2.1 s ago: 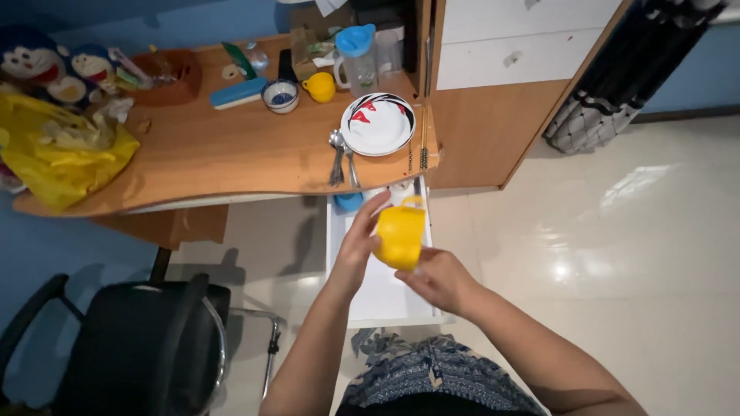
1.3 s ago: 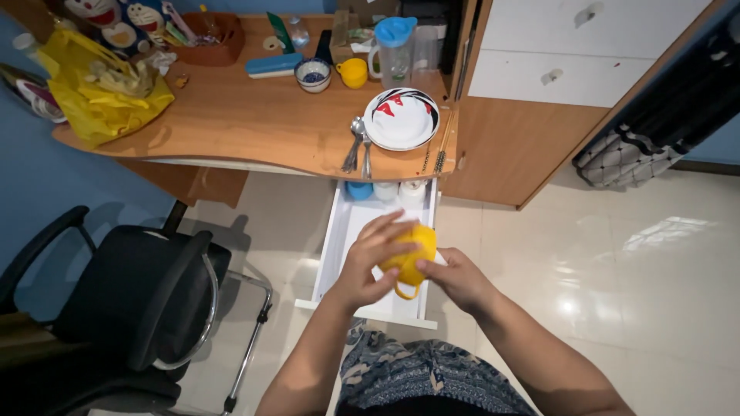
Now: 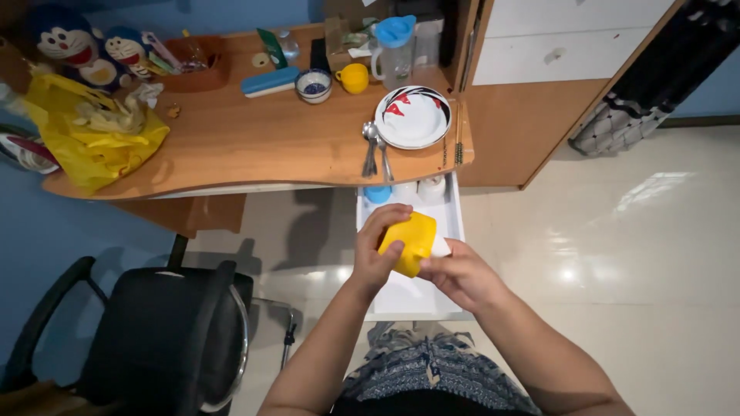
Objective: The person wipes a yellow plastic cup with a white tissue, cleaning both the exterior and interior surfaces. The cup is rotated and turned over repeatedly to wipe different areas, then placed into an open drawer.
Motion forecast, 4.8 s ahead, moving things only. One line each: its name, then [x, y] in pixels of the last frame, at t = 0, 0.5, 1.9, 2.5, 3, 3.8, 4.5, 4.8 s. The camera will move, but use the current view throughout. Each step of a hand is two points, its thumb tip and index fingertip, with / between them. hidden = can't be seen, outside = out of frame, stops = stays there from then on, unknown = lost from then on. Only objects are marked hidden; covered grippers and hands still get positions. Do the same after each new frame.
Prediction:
small yellow plastic cup: [408, 243] [374, 245] [439, 229] [481, 225] [465, 232] [383, 229] [372, 233] [391, 240]
white tissue: [441, 246] hidden [459, 233] [489, 207] [446, 207] [379, 207] [367, 204] [370, 202]
left hand: [405, 243]/[410, 218] [361, 212]/[375, 211] [420, 217]/[429, 228] [488, 254]/[494, 233] [464, 254]/[467, 227] [378, 239]/[381, 217] [367, 249]/[374, 224] [376, 256]/[390, 237]
right hand: [422, 265]/[413, 246] [368, 287]/[382, 273] [458, 259]/[447, 218] [498, 227]/[479, 193] [493, 234]/[460, 204] [390, 225]/[374, 198] [372, 242]/[363, 208] [407, 230]/[393, 202]

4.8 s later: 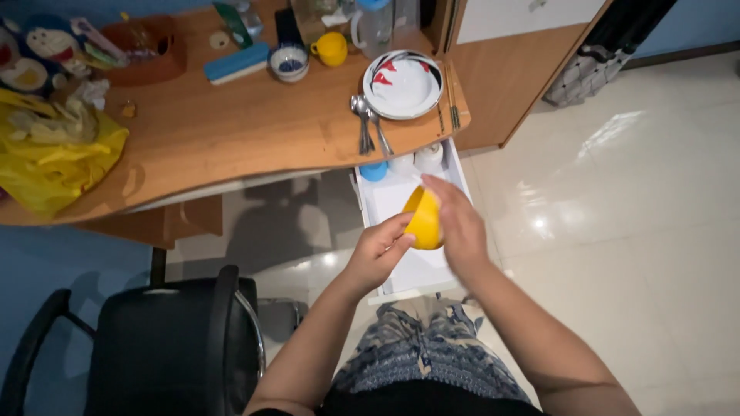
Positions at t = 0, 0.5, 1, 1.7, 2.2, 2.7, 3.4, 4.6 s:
small yellow plastic cup: [423, 218] [419, 217] [444, 194] [531, 163] [409, 197] [306, 153] [292, 193] [386, 212]
white tissue: [402, 181] [406, 177] [427, 161] [519, 178] [420, 204] [358, 169] [327, 139] [327, 132]
left hand: [410, 237]/[421, 215] [397, 237]/[411, 217] [429, 225]/[436, 202] [512, 199]/[524, 179] [413, 224]/[420, 206] [323, 183]/[334, 168] [300, 222]/[299, 211] [351, 253]/[355, 255]
right hand: [448, 206]/[424, 178] [447, 189]/[413, 173] [467, 170]/[438, 161] [518, 156]/[497, 161] [429, 189]/[418, 199] [353, 157]/[350, 163] [326, 167]/[327, 137] [388, 200]/[411, 204]

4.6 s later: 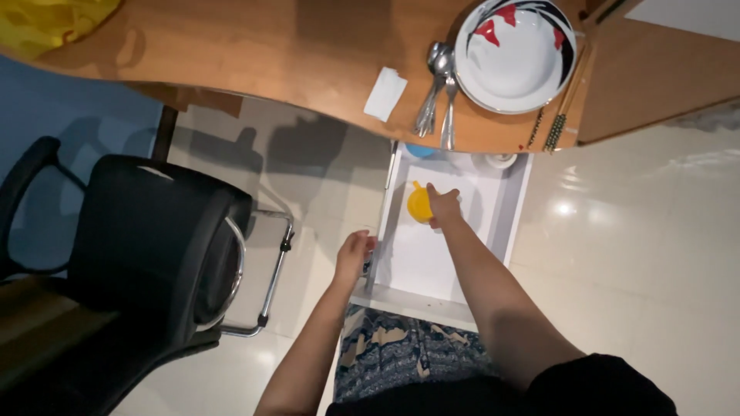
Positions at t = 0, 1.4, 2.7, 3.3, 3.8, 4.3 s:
small yellow plastic cup: [421, 205] [430, 174] stops
wide yellow plastic cup: outside outside outside outside outside [382, 20]
left hand: [365, 232]/[369, 232] [385, 245]/[388, 246] [419, 33]/[414, 13] outside outside outside/[394, 10]
right hand: [429, 185]/[452, 195] [431, 209]/[448, 204] [450, 81]/[469, 63] outside/[456, 5] [425, 25]/[433, 25] [431, 94]/[442, 86]

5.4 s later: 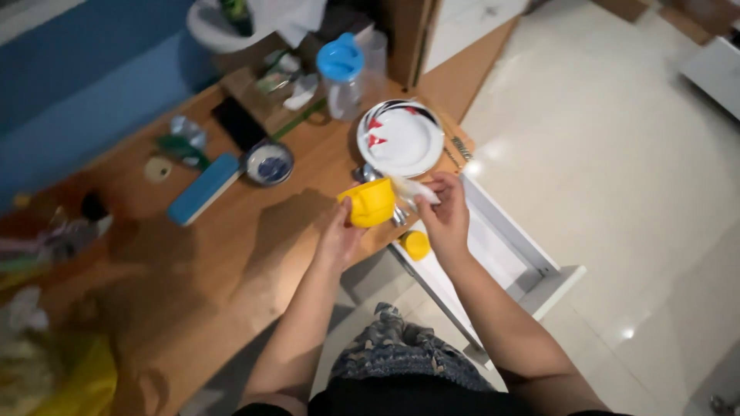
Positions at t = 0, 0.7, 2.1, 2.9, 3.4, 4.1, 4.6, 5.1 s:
wide yellow plastic cup: [370, 202] [530, 197] [668, 242] [547, 217] [506, 205] [514, 195] [550, 185] [617, 191]
white tissue: [415, 191] [569, 210] [698, 242] [625, 239] [566, 224] [544, 202] [603, 201] [643, 192]
left hand: [345, 196]/[355, 189] [512, 192]/[512, 165] [641, 264]/[590, 200] [526, 199]/[520, 187] [489, 190]/[485, 173] [484, 175]/[494, 169] [527, 213]/[493, 152] [556, 201]/[527, 157]
right hand: [413, 196]/[435, 175] [563, 210]/[591, 188] [718, 232]/[667, 193] [619, 236]/[618, 182] [564, 216]/[565, 163] [509, 230]/[519, 188] [577, 218]/[604, 169] [639, 206]/[631, 164]

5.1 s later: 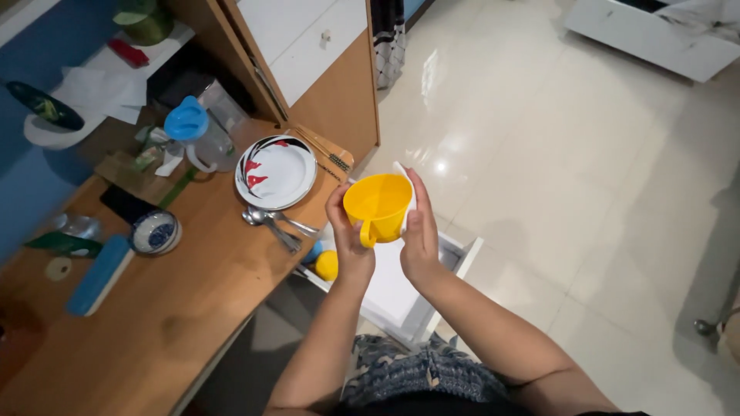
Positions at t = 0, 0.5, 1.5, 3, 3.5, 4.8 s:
wide yellow plastic cup: [379, 207] [410, 209] [366, 272] [359, 269] [399, 234] [346, 297]
white tissue: [409, 198] [439, 188] [395, 242] [384, 243] [417, 208] [369, 303]
left hand: [356, 225]/[340, 187] [404, 241]/[370, 196] [345, 312]/[312, 273] [389, 297]/[328, 252] [437, 244]/[358, 211] [304, 309]/[332, 276]
right hand: [417, 209]/[412, 170] [456, 190]/[424, 165] [413, 254]/[385, 219] [403, 245]/[363, 222] [434, 207]/[387, 198] [385, 335]/[363, 330]

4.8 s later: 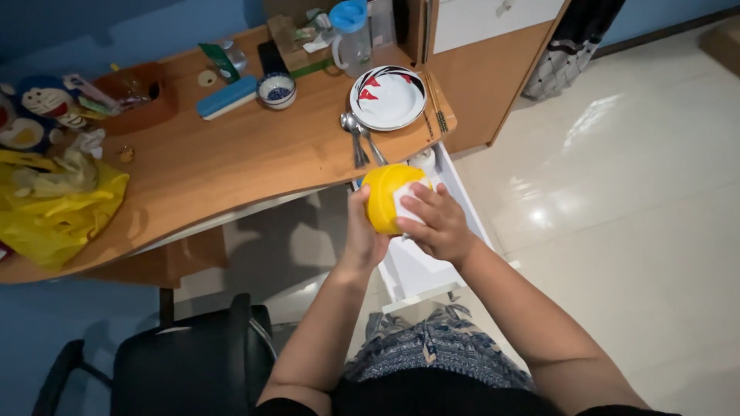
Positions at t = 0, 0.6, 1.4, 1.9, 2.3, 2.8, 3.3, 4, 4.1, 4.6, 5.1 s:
wide yellow plastic cup: [393, 198] [373, 205] [360, 212] [376, 196] [425, 175] [483, 177] [480, 179] [425, 205] [414, 209] [397, 206] [412, 203]
white tissue: [408, 206] [376, 206] [362, 210] [389, 193] [446, 174] [508, 177] [503, 193] [444, 207] [433, 212] [410, 203] [427, 204]
left hand: [359, 180]/[393, 177] [363, 201]/[375, 169] [363, 212]/[365, 169] [382, 211]/[367, 165] [436, 184]/[413, 143] [499, 178]/[472, 141] [494, 180]/[467, 141] [429, 204]/[410, 166] [418, 208]/[402, 171] [400, 206]/[388, 170] [412, 206]/[411, 162]
right hand: [403, 238]/[390, 221] [380, 237]/[362, 206] [371, 216]/[352, 186] [402, 185]/[375, 162] [458, 164]/[428, 141] [521, 183]/[492, 151] [509, 200]/[482, 168] [443, 230]/[428, 187] [431, 237]/[418, 190] [415, 215]/[396, 175] [432, 213]/[414, 172]

